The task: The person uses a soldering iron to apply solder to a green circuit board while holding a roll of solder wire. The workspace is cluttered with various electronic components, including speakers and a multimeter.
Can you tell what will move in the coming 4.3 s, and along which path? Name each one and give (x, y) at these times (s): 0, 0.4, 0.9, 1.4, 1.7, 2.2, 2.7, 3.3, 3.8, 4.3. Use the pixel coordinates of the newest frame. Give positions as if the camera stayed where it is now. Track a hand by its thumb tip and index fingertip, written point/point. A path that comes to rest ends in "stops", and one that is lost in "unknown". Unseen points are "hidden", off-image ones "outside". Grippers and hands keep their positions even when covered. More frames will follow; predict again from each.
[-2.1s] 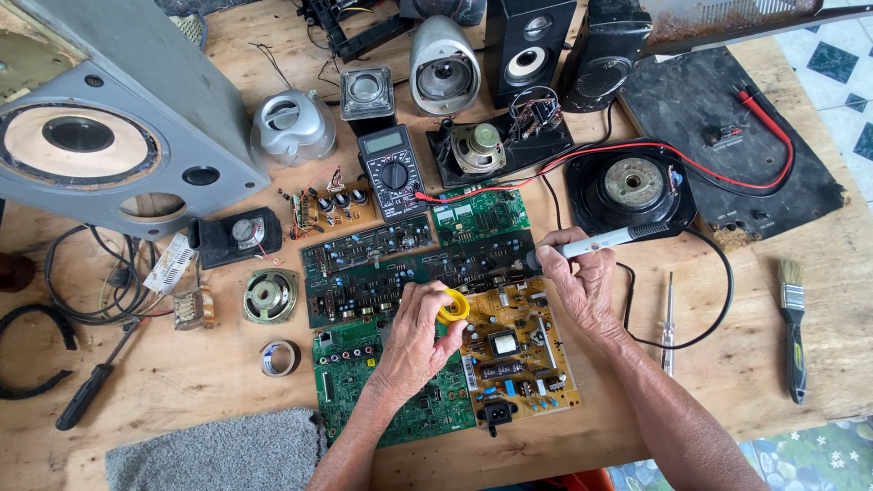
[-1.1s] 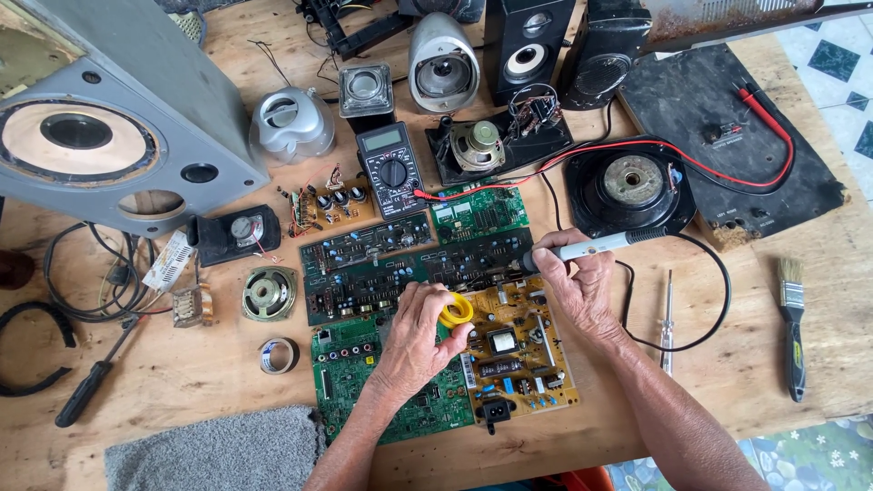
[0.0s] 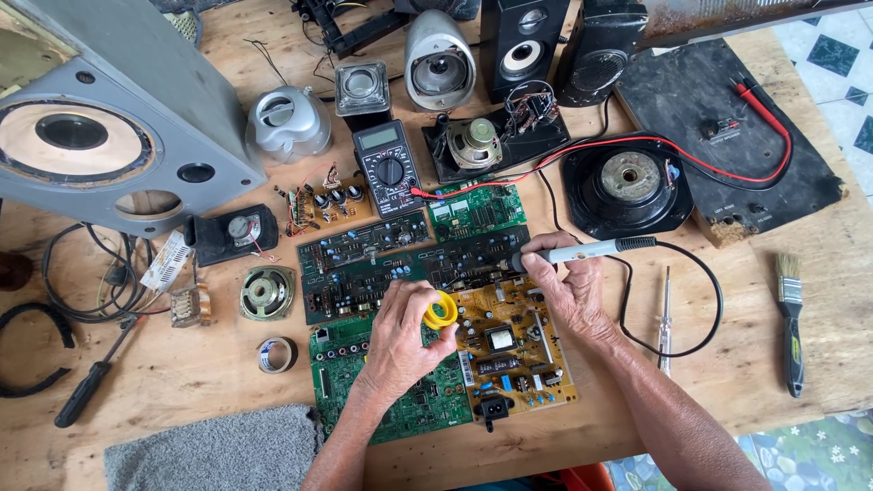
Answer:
grey soldering iron: (563, 255) (565, 256) (567, 259) (560, 273) (557, 275) (565, 261) (564, 261) (552, 269) stops
yellow solder wire spool: (439, 310) (440, 316) (452, 319) (456, 318) (456, 318) (454, 318) (455, 318) (436, 310) stops
left hand: (451, 324)/(438, 303) (449, 328)/(438, 306) (463, 333)/(452, 310) (465, 329)/(455, 311) (466, 329)/(456, 310) (466, 328)/(456, 311) (465, 328)/(455, 311) (444, 321)/(437, 299) stops
right hand: (522, 252)/(518, 250) (525, 253)/(520, 253) (527, 257)/(524, 256) (522, 268)/(520, 261) (519, 270)/(518, 261) (530, 257)/(527, 256) (529, 256)/(529, 254) (513, 268)/(513, 255) stops

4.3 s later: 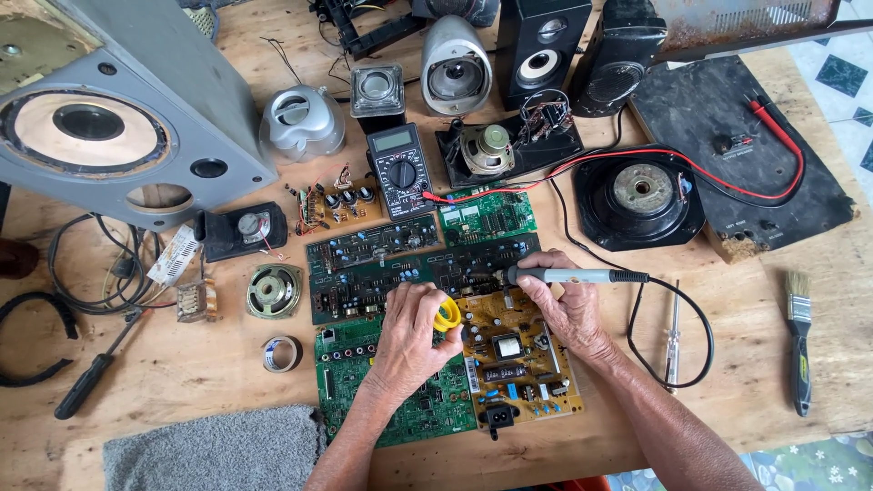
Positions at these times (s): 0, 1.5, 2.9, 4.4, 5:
grey soldering iron: (559, 276) (543, 282) (647, 251) (581, 344) (560, 366)
yellow solder wire spool: (446, 315) (441, 311) (515, 360) (448, 361) (437, 374)
left hand: (451, 324)/(445, 302) (446, 316)/(432, 298) (522, 388)/(518, 357) (442, 383)/(452, 356) (434, 388)/(440, 373)
right hand: (523, 273)/(521, 261) (514, 286)/(514, 265) (653, 252)/(652, 242) (530, 333)/(532, 320) (503, 348)/(506, 342)

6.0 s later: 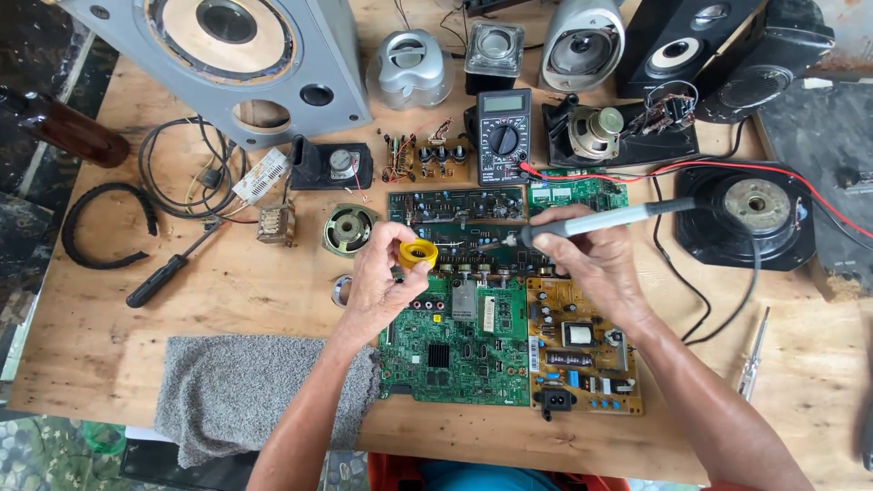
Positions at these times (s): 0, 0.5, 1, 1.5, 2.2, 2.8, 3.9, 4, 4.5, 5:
grey soldering iron: (578, 225) (550, 219) (551, 219) (553, 219) (544, 223) (542, 223) stops
yellow solder wire spool: (417, 255) (417, 255) (424, 259) (437, 256) stops
left hand: (424, 264)/(410, 240) (425, 270)/(410, 235) (431, 276)/(420, 241) (442, 278)/(433, 241) (448, 276)/(438, 241) (449, 274)/(439, 240) (443, 274)/(435, 240) stops
right hand: (538, 237)/(536, 222) (513, 227)/(513, 218) (515, 223)/(515, 216) (514, 219)/(517, 213) (510, 224)/(513, 216) (506, 225)/(511, 218) stops

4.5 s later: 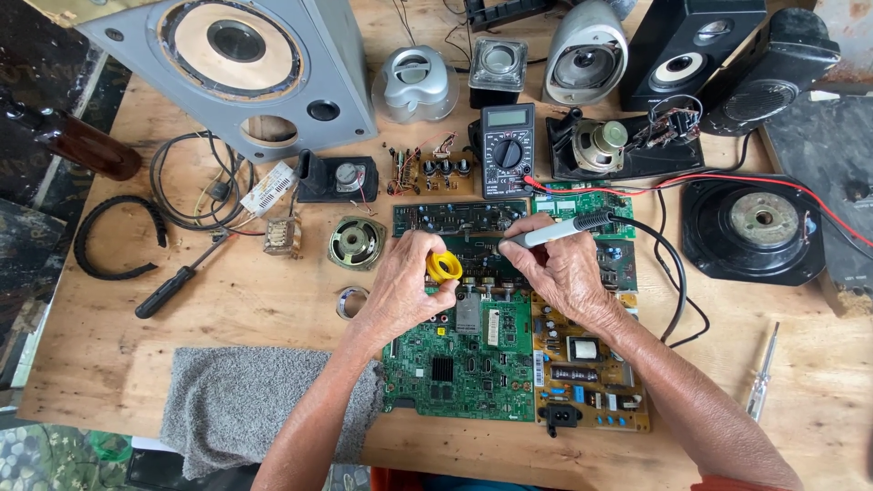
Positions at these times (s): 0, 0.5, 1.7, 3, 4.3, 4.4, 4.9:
grey soldering iron: (540, 236) (541, 236) (563, 225) (561, 225) (595, 231) (600, 242) (590, 279)
yellow solder wire spool: (443, 266) (441, 266) (463, 256) (456, 256) (439, 269) (442, 288) (457, 326)
left hand: (450, 285)/(440, 253) (446, 286)/(438, 253) (468, 277)/(460, 245) (460, 276)/(453, 245) (443, 288)/(437, 260) (446, 307)/(441, 280) (457, 344)/(456, 318)
right hand: (505, 238)/(508, 232) (506, 240)/(509, 233) (527, 231)/(529, 225) (526, 227)/(528, 221) (553, 230)/(551, 228) (558, 241)/(554, 237) (550, 284)/(550, 272)

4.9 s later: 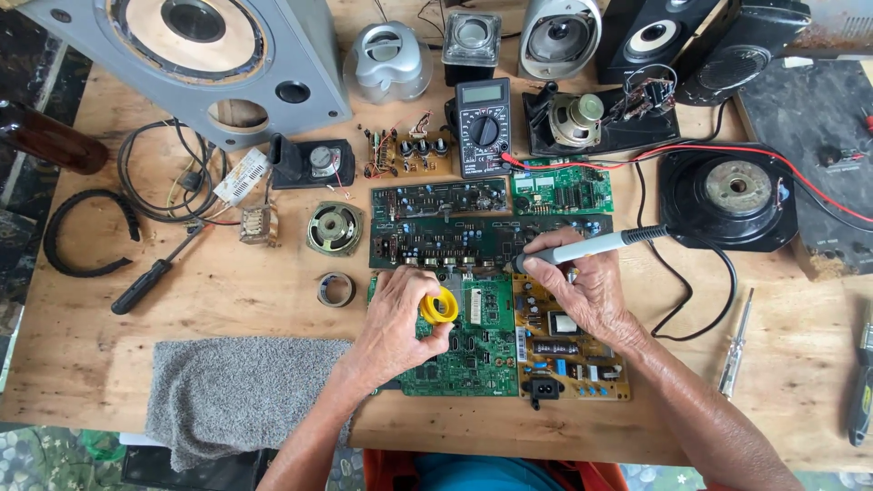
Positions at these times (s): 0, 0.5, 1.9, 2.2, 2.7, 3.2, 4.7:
yellow solder wire spool: (438, 306) (439, 304) (457, 306) stops
left hand: (439, 324)/(436, 297) (440, 321)/(435, 299) (457, 323)/(453, 300) stops

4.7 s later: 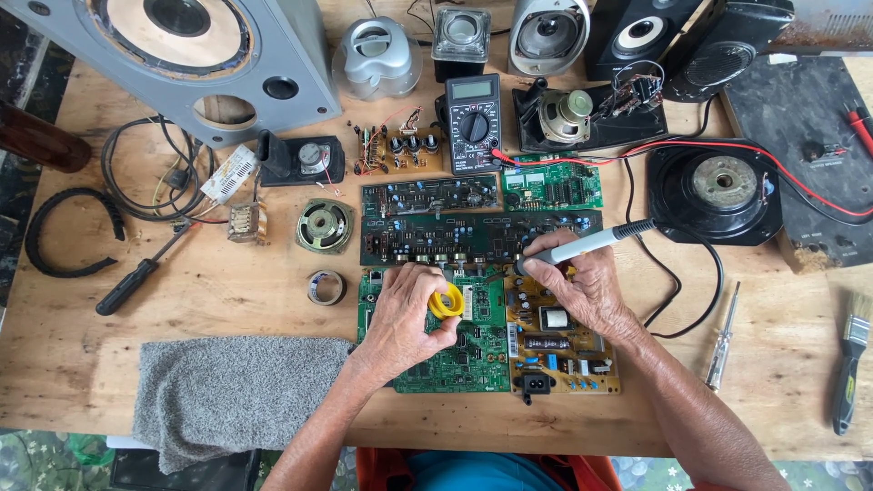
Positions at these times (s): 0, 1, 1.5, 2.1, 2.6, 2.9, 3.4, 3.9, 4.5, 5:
yellow solder wire spool: (446, 301) (446, 301) (446, 303) (455, 305) (457, 305) (457, 306) (455, 305) (454, 305) (458, 312) (457, 315)
left hand: (448, 320)/(441, 296) (448, 320)/(443, 297) (446, 321)/(441, 298) (455, 322)/(451, 300) (457, 323)/(452, 300) (457, 322)/(454, 300) (454, 322)/(451, 299) (454, 322)/(451, 300) (457, 330)/(454, 306) (458, 334)/(455, 309)

